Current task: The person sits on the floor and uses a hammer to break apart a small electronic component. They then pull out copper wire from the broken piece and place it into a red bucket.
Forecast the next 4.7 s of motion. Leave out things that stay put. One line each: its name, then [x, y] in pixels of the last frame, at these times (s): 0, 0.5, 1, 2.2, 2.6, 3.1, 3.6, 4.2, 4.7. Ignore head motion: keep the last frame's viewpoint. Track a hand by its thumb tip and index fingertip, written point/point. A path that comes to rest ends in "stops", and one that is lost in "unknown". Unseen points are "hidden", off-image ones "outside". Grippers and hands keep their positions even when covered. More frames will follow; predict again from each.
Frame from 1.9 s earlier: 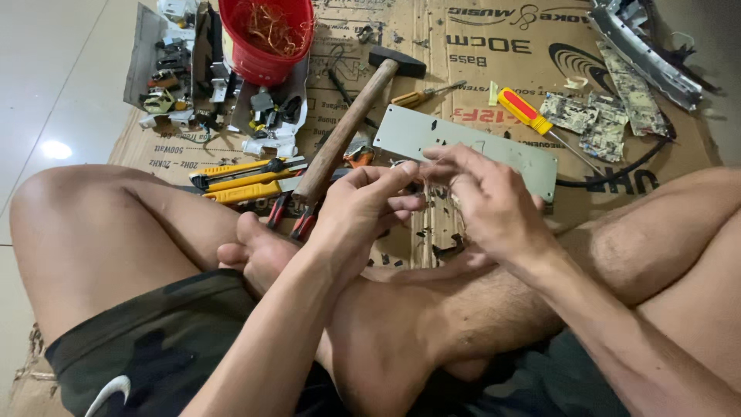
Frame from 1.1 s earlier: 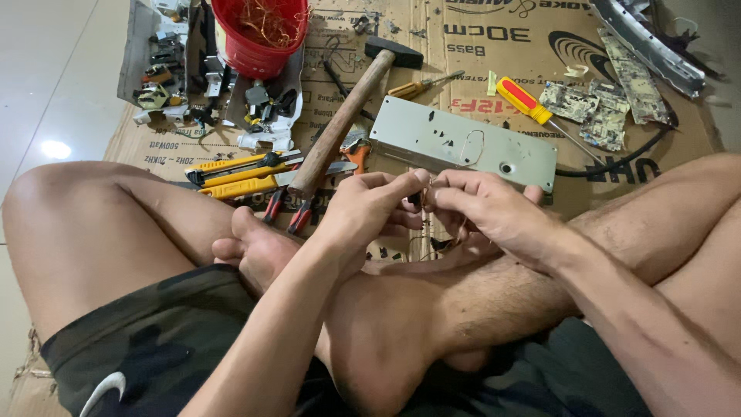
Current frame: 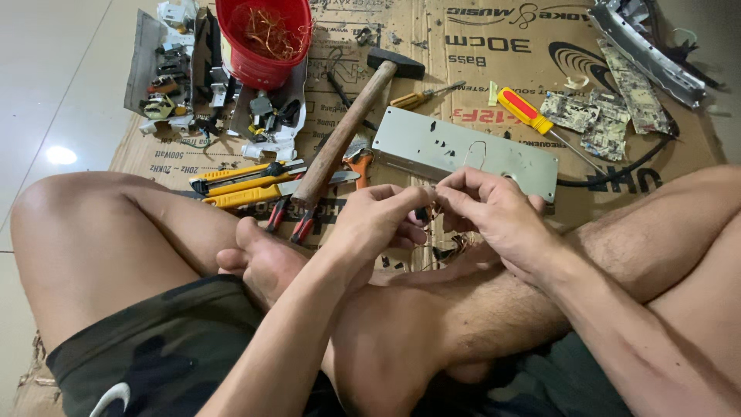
small black coil component: [424, 213] [380, 209] [428, 211] [404, 179] [360, 182] [421, 197] [411, 194] [414, 194] [418, 199]
thin copper wire: [440, 211] [459, 192] [444, 209] [460, 216] [443, 207] [461, 193] [447, 196] [424, 202] [430, 205]
left hand: [430, 200]/[423, 210] [389, 175]/[389, 192] [434, 203]/[426, 203] [403, 171]/[400, 168] [363, 168]/[355, 174] [373, 174]/[378, 190] [359, 194]/[353, 173] [410, 201]/[401, 180] [416, 185]/[417, 184]
right hand: [441, 192]/[434, 196] [478, 174]/[474, 175] [432, 196]/[426, 202] [462, 181]/[456, 183] [445, 195]/[435, 202] [546, 145]/[533, 138] [451, 173]/[454, 148] [432, 178]/[426, 173] [431, 180]/[419, 177]

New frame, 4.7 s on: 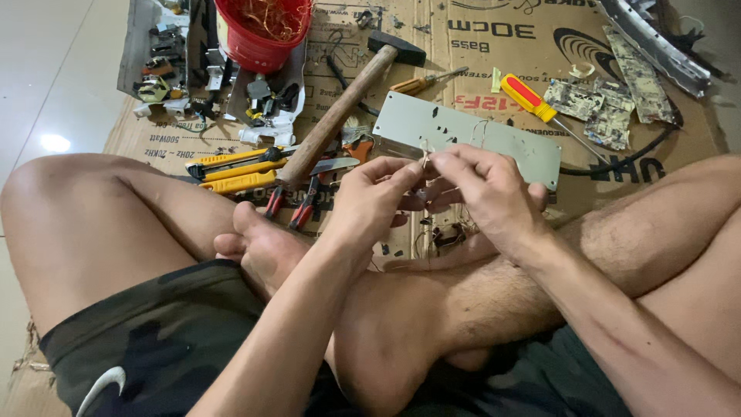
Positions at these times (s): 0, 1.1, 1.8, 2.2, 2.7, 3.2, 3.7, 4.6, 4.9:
small black coil component: [421, 183] [417, 177] [424, 183] [421, 184] [421, 184] [420, 186] [421, 187] [407, 189] [400, 200]
thin copper wire: [433, 191] [434, 160] [431, 171] [430, 178] [448, 192] [452, 198] [451, 189] [467, 207] [468, 206]
pale yellow tape strip: hidden hidden hidden hidden [426, 161] [424, 167] [429, 176] [439, 151] [471, 152]
left hand: [419, 170]/[420, 169] [387, 167]/[390, 173] [423, 184]/[422, 181] [421, 184]/[423, 185] [414, 171]/[411, 178] [407, 173]/[409, 178] [415, 177]/[418, 181] [395, 164]/[415, 182] [371, 158]/[386, 170]
right hand: [435, 164]/[423, 161] [441, 159]/[436, 161] [434, 170]/[429, 177] [426, 171]/[426, 178] [454, 160]/[445, 167] [449, 157]/[456, 145] [435, 173]/[435, 162] [469, 146]/[466, 144] [530, 128]/[529, 129]

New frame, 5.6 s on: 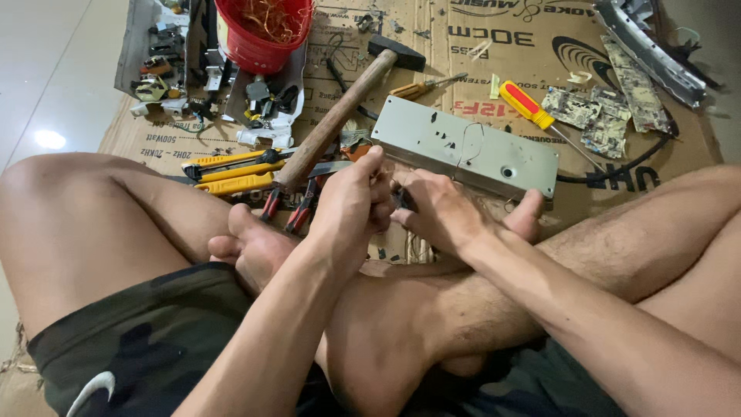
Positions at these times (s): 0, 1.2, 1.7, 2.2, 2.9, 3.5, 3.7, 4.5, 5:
small black coil component: [404, 199] [410, 182] [409, 179] [394, 172] [383, 167] [412, 185] [402, 175] [426, 126] [425, 70]
thin copper wire: [391, 180] [428, 193] [459, 182] [432, 184] [481, 182] [464, 174] [417, 181] [444, 135] [424, 128]
left hand: [379, 151]/[377, 178] [425, 171]/[406, 163] [416, 155]/[419, 167] [410, 153]/[402, 162] [392, 142]/[389, 160] [431, 171]/[417, 173] [406, 159]/[398, 168] [442, 106]/[428, 121] [453, 70]/[434, 82]
right hand: [387, 217]/[386, 192] [429, 176]/[422, 185] [514, 129]/[513, 153] [436, 161]/[423, 185] [512, 131]/[511, 150] [492, 127]/[488, 125] [419, 190]/[415, 188] [446, 136]/[441, 142] [412, 154]/[406, 157]

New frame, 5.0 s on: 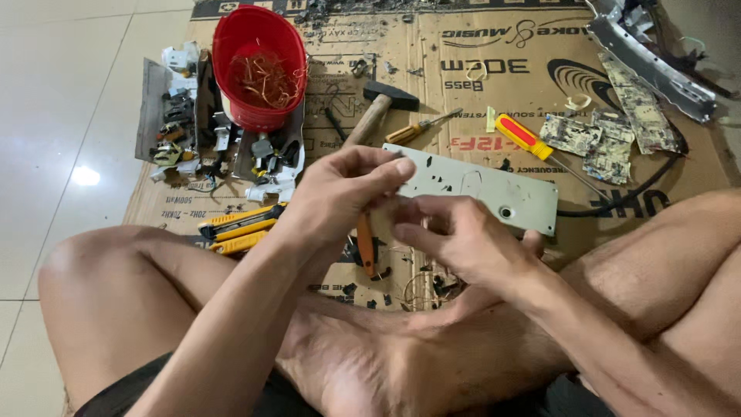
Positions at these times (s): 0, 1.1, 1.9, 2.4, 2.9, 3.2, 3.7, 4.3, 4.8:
small black coil component: [396, 162] [384, 228] [376, 211] [409, 242] [371, 215] [381, 189] [383, 191] [372, 178] [396, 195]
thin copper wire: [403, 208] [436, 192] [416, 242] [427, 236] [451, 195] [406, 243] [391, 224] [404, 251] [401, 226]
left hand: [419, 167]/[408, 166] [397, 223]/[391, 224] [390, 203]/[378, 204] [421, 242]/[412, 248] [383, 209]/[377, 223] [385, 180]/[389, 187] [383, 190]/[382, 191] [376, 176]/[368, 182] [398, 195]/[398, 195]
right hand: [395, 231]/[391, 229] [434, 190]/[425, 155] [411, 224]/[420, 262] [404, 237]/[385, 222] [482, 172]/[449, 193] [407, 232]/[420, 285] [399, 244]/[380, 225] [392, 244]/[398, 284] [417, 238]/[410, 256]

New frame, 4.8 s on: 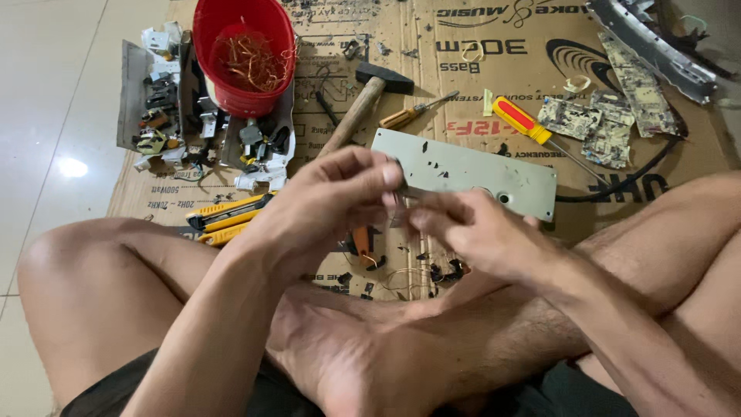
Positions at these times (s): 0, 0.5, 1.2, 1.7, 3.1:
small black coil component: [396, 176] [402, 179] [400, 216] [362, 138] hidden
thin copper wire: [401, 210] [409, 213] [458, 191] [439, 233] [408, 204]
left hand: [398, 176]/[398, 176] [414, 184]/[402, 182] [413, 221]/[401, 217] [369, 141]/[361, 136] [455, 226]/[436, 229]
right hand: [417, 223]/[409, 242] [402, 217]/[390, 236] [470, 170]/[465, 192] [431, 234]/[454, 252] [460, 158]/[377, 198]

